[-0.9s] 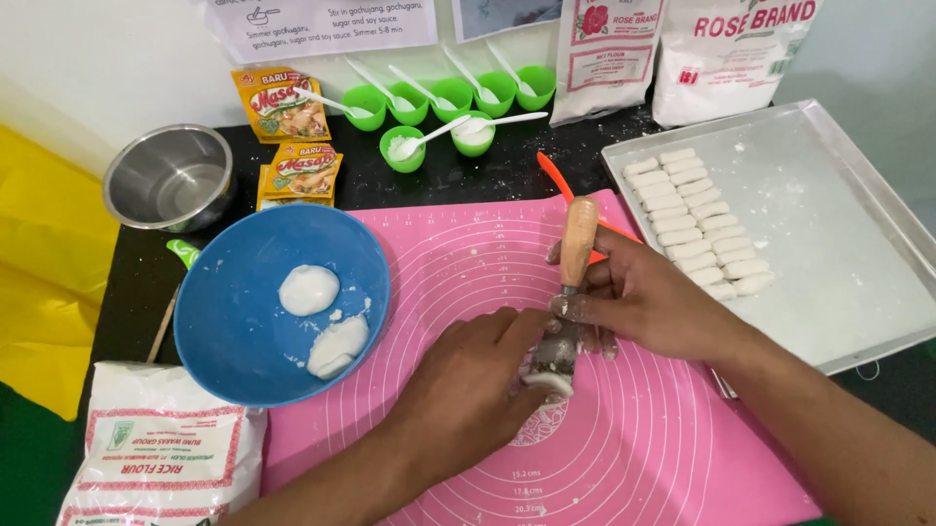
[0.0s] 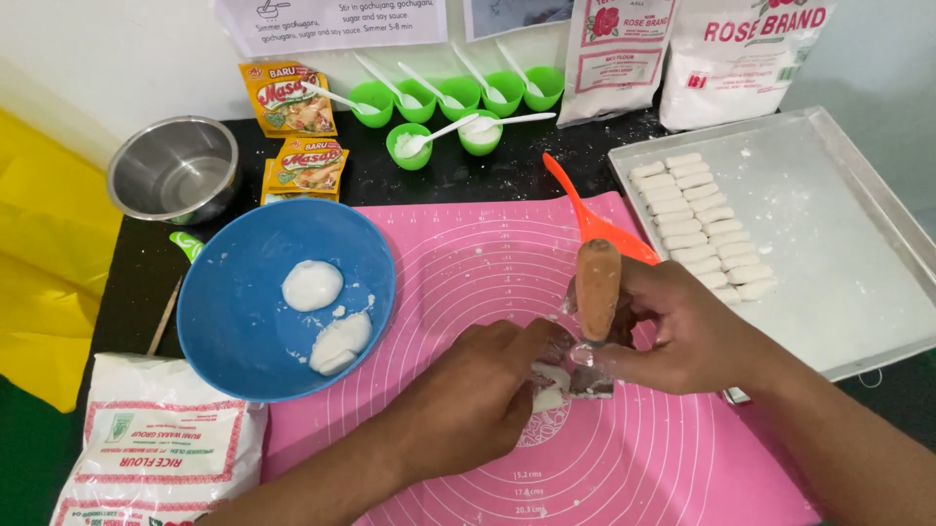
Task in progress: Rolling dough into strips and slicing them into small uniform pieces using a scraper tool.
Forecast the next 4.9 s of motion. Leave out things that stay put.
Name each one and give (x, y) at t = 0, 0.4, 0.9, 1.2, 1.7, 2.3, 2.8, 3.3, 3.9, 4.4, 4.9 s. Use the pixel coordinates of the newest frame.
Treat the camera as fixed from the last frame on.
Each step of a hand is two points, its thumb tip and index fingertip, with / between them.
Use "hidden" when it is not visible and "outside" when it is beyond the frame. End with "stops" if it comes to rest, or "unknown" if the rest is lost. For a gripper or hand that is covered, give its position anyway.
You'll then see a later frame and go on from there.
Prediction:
metal scraper with wooden handle: (594, 324) (595, 315) (585, 322) (581, 327) (600, 307) (589, 261) (576, 272) (574, 278) (601, 246) (625, 284) (606, 319)
small white dough piece: (550, 376) (544, 371) (543, 372) (544, 372) (547, 365) (546, 362) (544, 364) (545, 369) (542, 338) (530, 311) (526, 305)
left hand: (515, 390)/(564, 352) (513, 385)/(562, 340) (514, 377)/(559, 338) (520, 373)/(554, 342) (514, 375)/(559, 313) (536, 377)/(549, 296) (543, 374)/(550, 303) (543, 378)/(549, 293) (517, 315)/(531, 275) (521, 316)/(529, 279) (517, 313)/(526, 270)
right hand: (579, 354)/(585, 328) (592, 344)/(590, 319) (571, 356)/(589, 344) (568, 352)/(581, 347) (583, 333)/(592, 320) (576, 280)/(578, 231) (565, 292)/(563, 238) (567, 297)/(555, 247) (587, 260)/(584, 212) (604, 310)/(624, 261) (582, 326)/(593, 303)

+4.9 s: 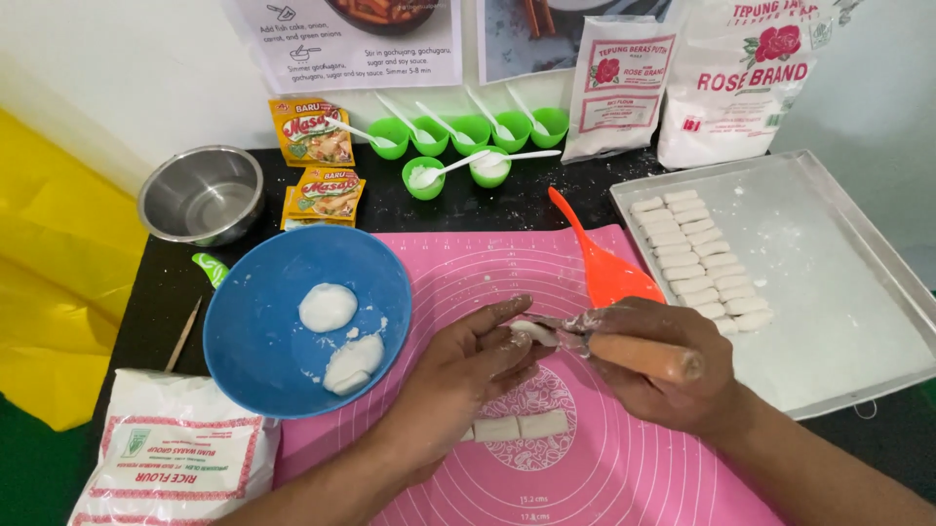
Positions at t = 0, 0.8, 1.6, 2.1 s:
metal scraper with wooden handle: (611, 346) (620, 242) (603, 255) (606, 254)
left hand: (526, 339)/(533, 298) (553, 355)/(551, 337) (542, 353)/(543, 313) (534, 343)/(537, 303)
right hand: (588, 353)/(599, 331) (621, 255)/(616, 208) (615, 263)/(606, 234) (614, 267)/(606, 239)

